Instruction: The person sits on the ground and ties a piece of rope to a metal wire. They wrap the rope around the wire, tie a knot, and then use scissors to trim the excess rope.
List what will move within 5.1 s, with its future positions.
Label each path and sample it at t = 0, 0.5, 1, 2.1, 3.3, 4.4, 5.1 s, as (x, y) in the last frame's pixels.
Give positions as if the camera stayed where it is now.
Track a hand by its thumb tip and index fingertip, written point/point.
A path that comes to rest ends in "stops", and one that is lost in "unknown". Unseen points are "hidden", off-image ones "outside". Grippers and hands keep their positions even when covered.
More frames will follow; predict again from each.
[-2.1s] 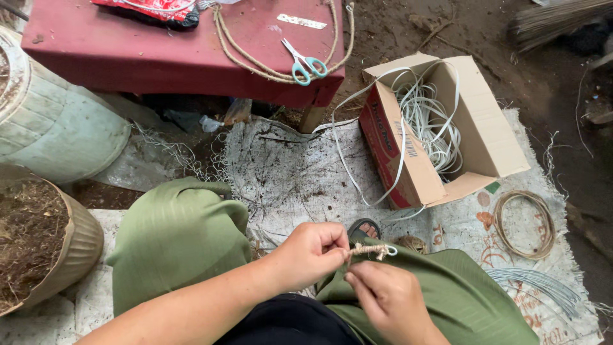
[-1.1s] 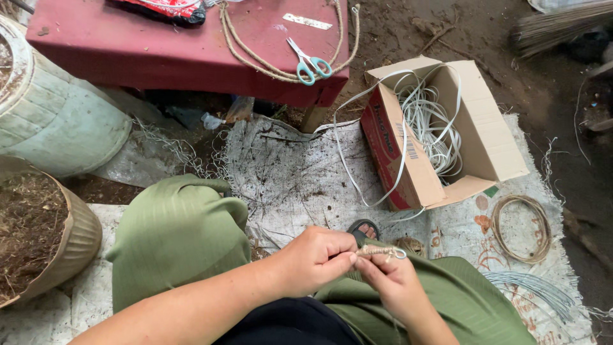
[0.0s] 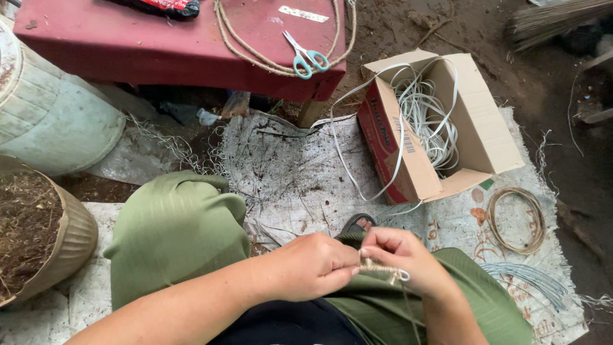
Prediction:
twine-wrapped metal wire with looped end: (381, 270) (378, 243) (384, 256) (390, 268) (385, 269) (376, 244) (386, 245)
tan jute twine strand: (367, 262) (354, 257) (396, 294) (406, 297) (364, 256) (355, 246) (356, 259)
left hand: (353, 274)/(341, 274) (351, 250)/(346, 250) (359, 258)/(346, 264) (363, 272)/(348, 275) (355, 271)/(345, 272) (346, 251)/(337, 251) (355, 254)/(354, 251)
right hand: (366, 251)/(367, 258) (358, 274)/(361, 270) (360, 258)/(364, 267) (376, 250)/(391, 257) (370, 252)/(370, 258) (359, 255)/(358, 256) (359, 273)/(363, 269)

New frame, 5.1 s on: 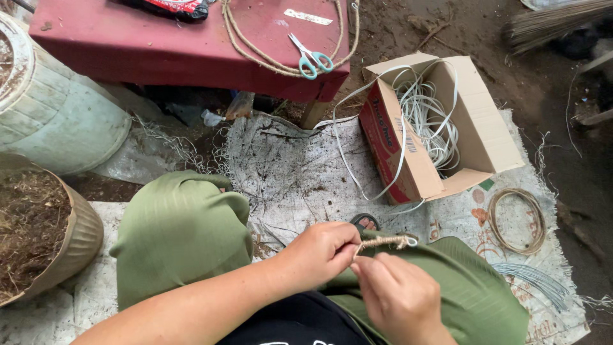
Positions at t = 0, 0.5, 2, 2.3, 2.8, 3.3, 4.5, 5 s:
twine-wrapped metal wire with looped end: (385, 241) (386, 260) (377, 234) (387, 254) (378, 258) (379, 243) (393, 246) (377, 257)
tan jute twine strand: (356, 254) (363, 247) (346, 254) (361, 244) (364, 264) (345, 259) (376, 238) (362, 253)
left hand: (355, 249)/(354, 247) (355, 264)/(346, 265) (345, 246)/(343, 242) (355, 261)/(345, 259) (357, 260)/(349, 256) (348, 249)/(340, 244) (358, 251)/(359, 244) (358, 273)/(360, 272)
right hand: (359, 268)/(363, 264) (373, 242)/(375, 247) (352, 270)/(353, 264) (371, 239)/(371, 244) (369, 272)/(376, 271) (344, 277)/(347, 271) (386, 233)/(395, 241) (364, 255)/(387, 257)

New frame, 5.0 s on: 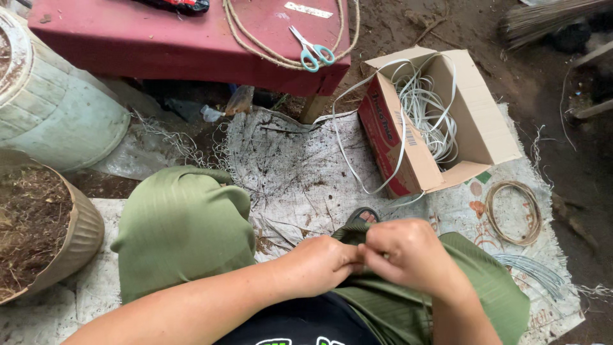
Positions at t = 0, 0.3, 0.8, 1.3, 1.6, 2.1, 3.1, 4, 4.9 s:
twine-wrapped metal wire with looped end: (377, 253) (368, 259) (375, 240) (390, 265) (378, 265) (376, 247) (375, 236) (360, 251) hidden
tan jute twine strand: (362, 249) (359, 263) (343, 259) (363, 248) (366, 249) (340, 263) (335, 257) (360, 239) (349, 237)
left hand: (358, 269)/(359, 268) (355, 264)/(351, 263) (345, 247)/(343, 249) (354, 266)/(335, 271) (353, 268)/(337, 273) (341, 255)/(329, 259) (339, 243)/(334, 247) (351, 256)/(340, 258) (351, 261)/(340, 262)
right hand: (365, 251)/(387, 253) (362, 264)/(382, 275) (336, 281)/(346, 278) (368, 240)/(372, 244) (382, 245)/(386, 242) (346, 275)/(344, 267) (334, 273)/(338, 271) (368, 240)/(369, 236) (357, 240)/(358, 237)

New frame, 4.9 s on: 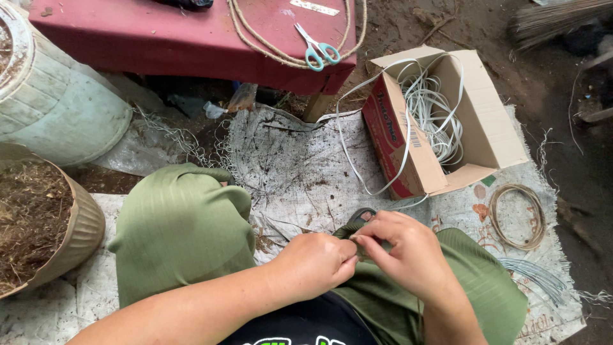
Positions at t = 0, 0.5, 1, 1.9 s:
left hand: (356, 262)/(344, 263) (353, 256)/(340, 259) (354, 255)/(340, 259) (348, 240)/(339, 246)
right hand: (362, 241)/(363, 238) (369, 246)/(368, 243) (364, 247)/(367, 241) (371, 263)/(371, 257)

